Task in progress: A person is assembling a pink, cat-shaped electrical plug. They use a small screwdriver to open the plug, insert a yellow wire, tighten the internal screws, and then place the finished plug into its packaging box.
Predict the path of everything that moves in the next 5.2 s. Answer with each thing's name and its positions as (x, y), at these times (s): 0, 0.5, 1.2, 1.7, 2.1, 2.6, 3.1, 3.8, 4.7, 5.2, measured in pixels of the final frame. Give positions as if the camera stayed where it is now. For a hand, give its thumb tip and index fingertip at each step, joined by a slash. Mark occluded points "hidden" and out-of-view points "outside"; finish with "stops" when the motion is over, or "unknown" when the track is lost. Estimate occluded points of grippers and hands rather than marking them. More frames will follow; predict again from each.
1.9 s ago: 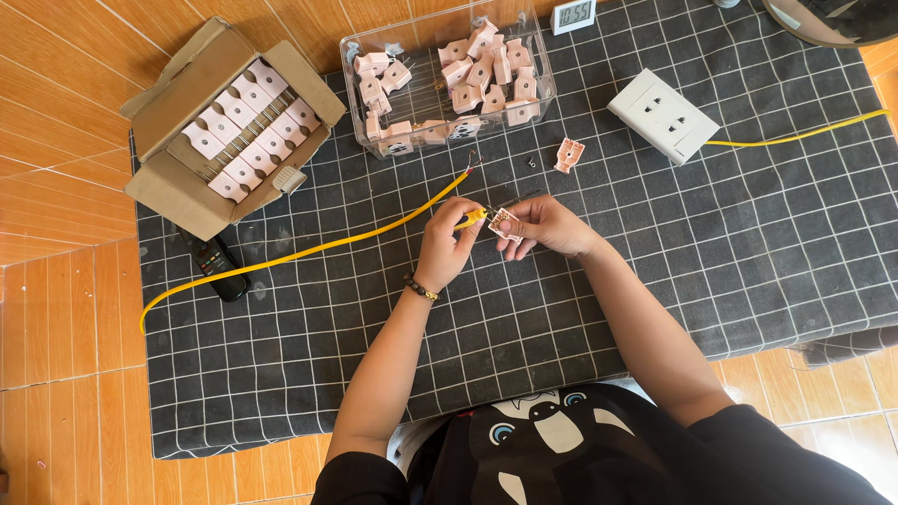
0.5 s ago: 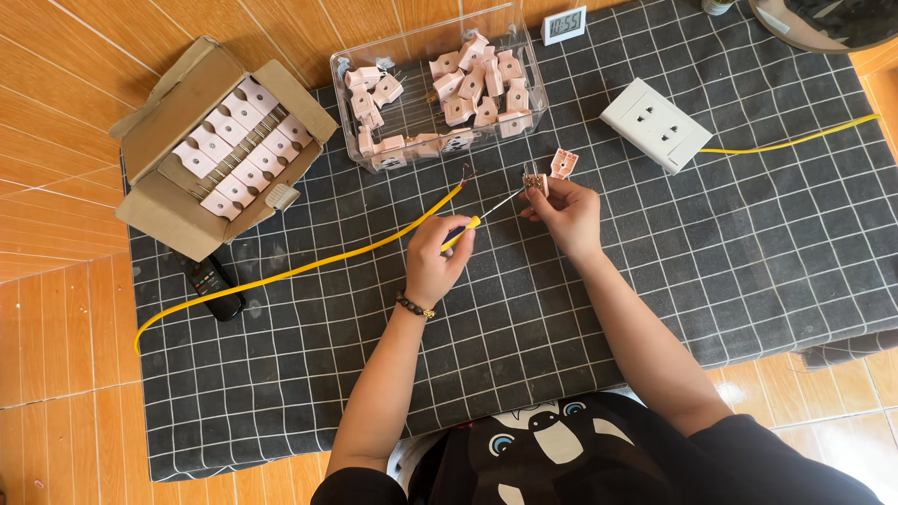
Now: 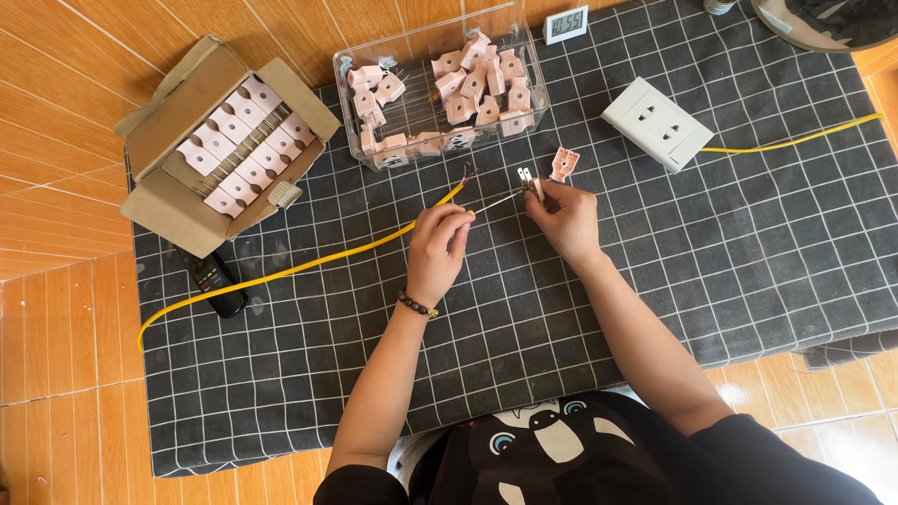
yellow-handled screwdriver: (473, 215) (471, 218) (475, 220) (450, 205) (446, 210) (440, 220) stops
pink plug body with metal prongs: (533, 185) (532, 186) (534, 187) (550, 172) (554, 169) (505, 219) (519, 206) (508, 212) (496, 218) (490, 227)
pink plug cover: (564, 164) (564, 164) (564, 164) (564, 159) (562, 172) (496, 231) (478, 221) (478, 226) (479, 226) (486, 229)
left hand: (464, 222)/(472, 217) (463, 220)/(463, 203) (468, 225)/(472, 212) (446, 213)/(445, 209) (446, 219)/(446, 214) (508, 251)/(487, 214) (491, 243)/(466, 210) (497, 244)/(469, 209) (494, 244)/(467, 209) (503, 244)/(486, 213)
right hand: (525, 193)/(533, 189) (526, 194)/(534, 189) (526, 195)/(534, 189) (548, 181)/(552, 171) (552, 180)/(555, 173) (499, 220)/(493, 219) (515, 204)/(505, 200) (506, 208)/(496, 212) (510, 205)/(494, 216) (500, 213)/(488, 224)

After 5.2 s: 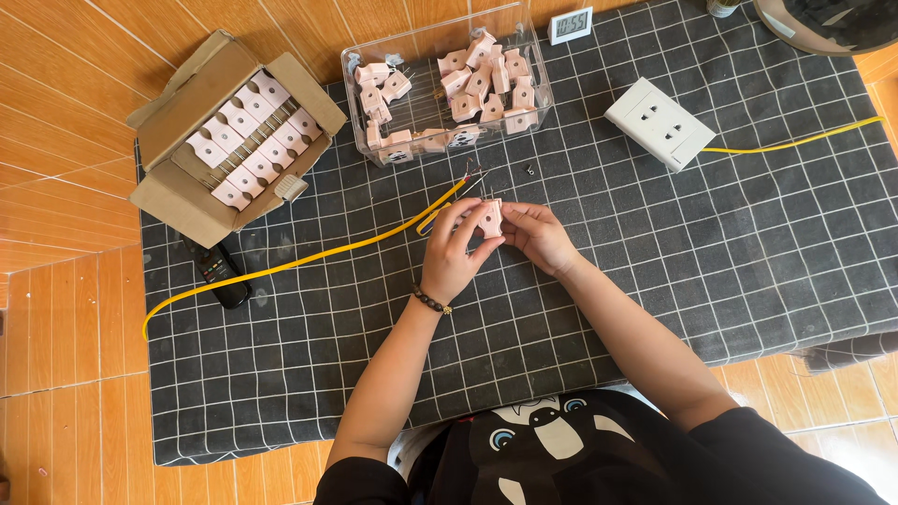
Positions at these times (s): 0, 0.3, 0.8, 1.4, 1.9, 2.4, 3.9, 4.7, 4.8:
pink plug body with metal prongs: (492, 217) (492, 218) (485, 227) (483, 238) (487, 239) stops
pink plug cover: (488, 219) (489, 218) (485, 227) (483, 238) (487, 239) stops
left hand: (505, 234)/(489, 203) (502, 234)/(490, 204) (479, 218)/(474, 228) (480, 218)/(475, 238) (484, 220)/(477, 237) stops
right hand: (503, 204)/(490, 214) (501, 207)/(481, 211) (480, 234)/(477, 210) (521, 198)/(526, 163) (516, 202)/(520, 187) (514, 198)/(515, 196) (536, 186)/(540, 179) (536, 181)/(539, 183) (532, 184)/(536, 186)

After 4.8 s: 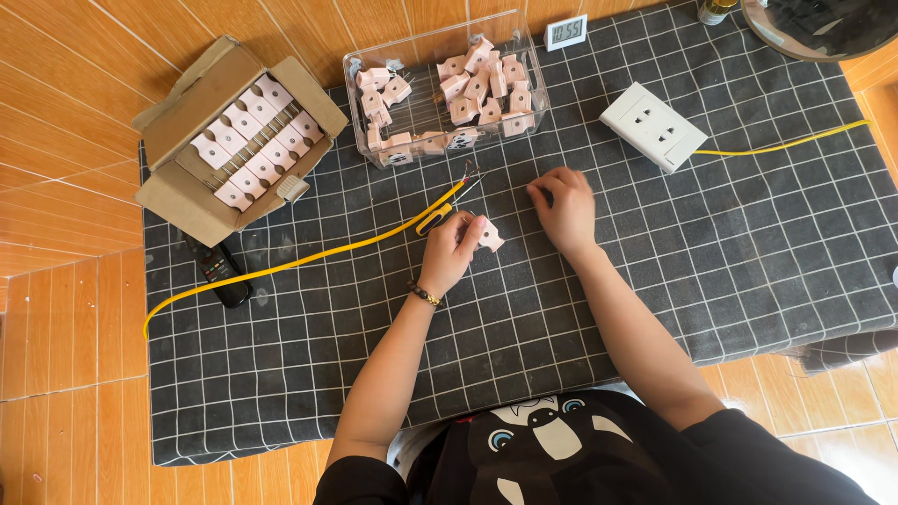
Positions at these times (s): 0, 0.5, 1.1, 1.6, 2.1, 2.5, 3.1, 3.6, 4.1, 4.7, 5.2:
yellow-handled screwdriver: (446, 209) (446, 209) (446, 209) (449, 211) (473, 206) (469, 208) (484, 218) stops
pink plug body with metal prongs: (490, 236) (489, 240) (481, 232) (539, 169) (547, 164) (545, 164) (539, 169) (535, 171) stops
pink plug cover: (490, 236) (489, 240) (481, 232) (539, 169) (547, 164) (545, 165) (538, 170) (533, 173) stops
left hand: (482, 219)/(480, 234) (482, 221)/(480, 237) (469, 218)/(470, 235) (440, 230)/(449, 210) (471, 215)/(455, 196) (460, 214)/(454, 204) (484, 226)/(478, 213) (480, 227)/(475, 218) (477, 219)/(475, 210) (472, 218)/(476, 208) (470, 216)/(474, 205)
right hand: (530, 186)/(533, 187) (488, 229)/(484, 237) (481, 247)/(477, 233) (536, 179)/(535, 176) (545, 172)/(545, 169) (540, 174)/(542, 169) (533, 182)/(539, 174) (525, 184)/(534, 173) (526, 188)/(540, 177) stops

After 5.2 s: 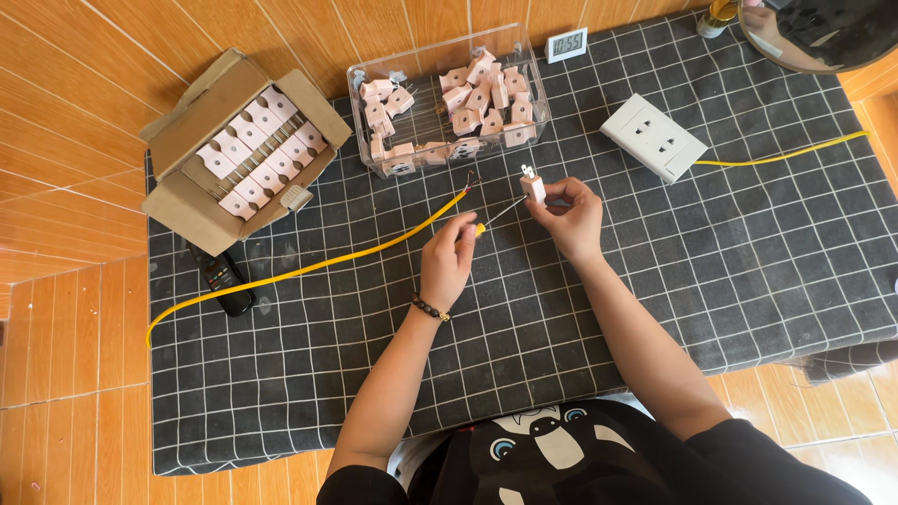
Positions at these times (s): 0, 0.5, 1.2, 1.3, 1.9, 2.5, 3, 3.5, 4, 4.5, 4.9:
left hand: (471, 227)/(475, 216) (461, 226)/(463, 210) (473, 226)/(472, 211) (472, 226)/(470, 207) (465, 227)/(465, 210) (467, 228)/(464, 203) (473, 230)/(478, 212) (469, 228)/(472, 212) (475, 225)/(495, 233) (477, 231)/(492, 222) (483, 243)/(490, 225)

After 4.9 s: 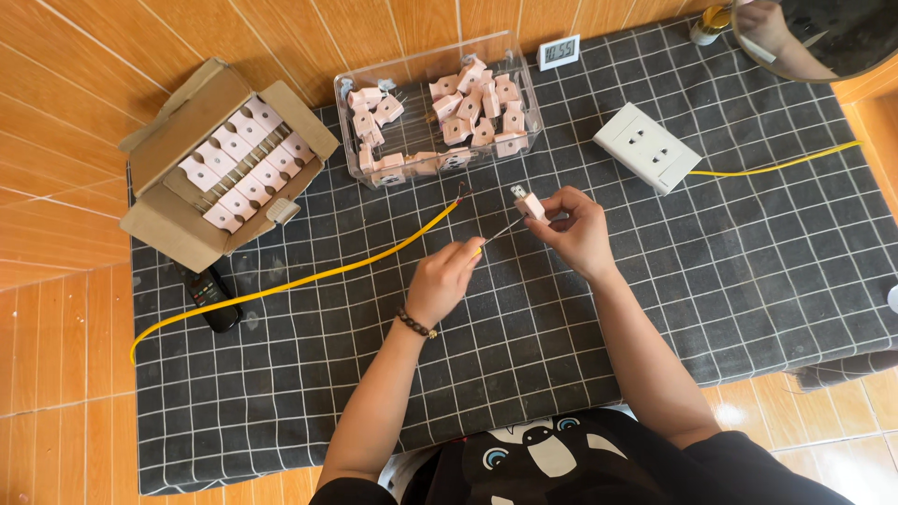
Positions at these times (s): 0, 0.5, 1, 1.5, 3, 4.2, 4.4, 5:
yellow-handled screwdriver: (480, 248) (483, 256) (461, 244) (409, 235) (409, 235) (409, 235) (409, 235) hidden
pink plug body with metal prongs: (529, 205) (522, 207) (536, 189) (489, 230) hidden (178, 196) (158, 206) (380, 208)
pink plug cover: (528, 206) (521, 208) (535, 190) (489, 230) hidden (178, 196) (158, 206) (380, 208)
cardboard plug box with blue lid: (234, 167) (234, 167) (234, 167) (234, 167) (234, 167) (231, 174) (215, 185) (450, 217)
left hand: (476, 257)/(484, 238) (491, 263)/(505, 257) (459, 248)/(461, 235) (462, 256)/(457, 230) (203, 193)/(201, 196) (250, 225)/(250, 218) (240, 242)/(241, 234) (419, 278)/(425, 266)
right hand: (528, 221)/(541, 208) (517, 225)/(532, 209) (538, 205)/(549, 195) (488, 254)/(491, 229) (466, 290)/(457, 278) (460, 287)/(458, 282) (463, 284)/(462, 280) (572, 222)/(557, 211)

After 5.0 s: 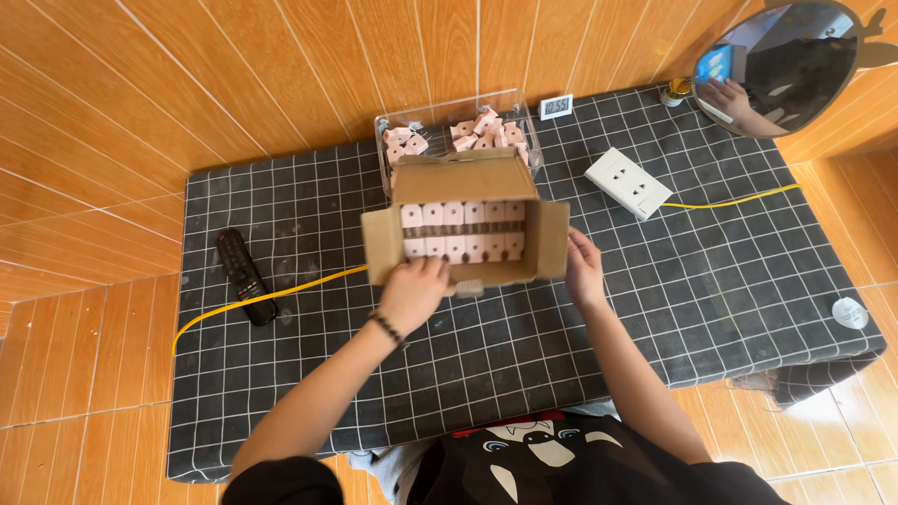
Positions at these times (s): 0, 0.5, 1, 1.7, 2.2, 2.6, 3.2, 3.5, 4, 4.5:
pink plug body with metal prongs: (411, 216) (436, 209) (436, 208) hidden hidden hidden hidden hidden hidden hidden
pink plug cover: (411, 216) (436, 209) (436, 208) hidden hidden hidden hidden hidden hidden hidden
cardboard plug box with blue lid: (466, 229) (487, 215) (481, 214) (487, 212) (495, 218) (497, 208) stops
left hand: (438, 278)/(443, 269) (466, 263)/(466, 262) (493, 278)/(494, 261) (444, 213)/(415, 185) (443, 208)/(429, 184) (421, 229)/(428, 218) (437, 222)/(429, 215) (439, 237)/(433, 234) (439, 247)/(437, 247) (485, 262)/(477, 252)
right hand: (567, 236)/(555, 226) (580, 210)/(561, 196) (544, 206)/(552, 175) (545, 204)/(551, 176) (549, 214)/(546, 202) (577, 219)/(560, 214) (569, 197)/(559, 211) (550, 208)/(553, 215) (549, 219)/(570, 209) (503, 260)/(517, 237)

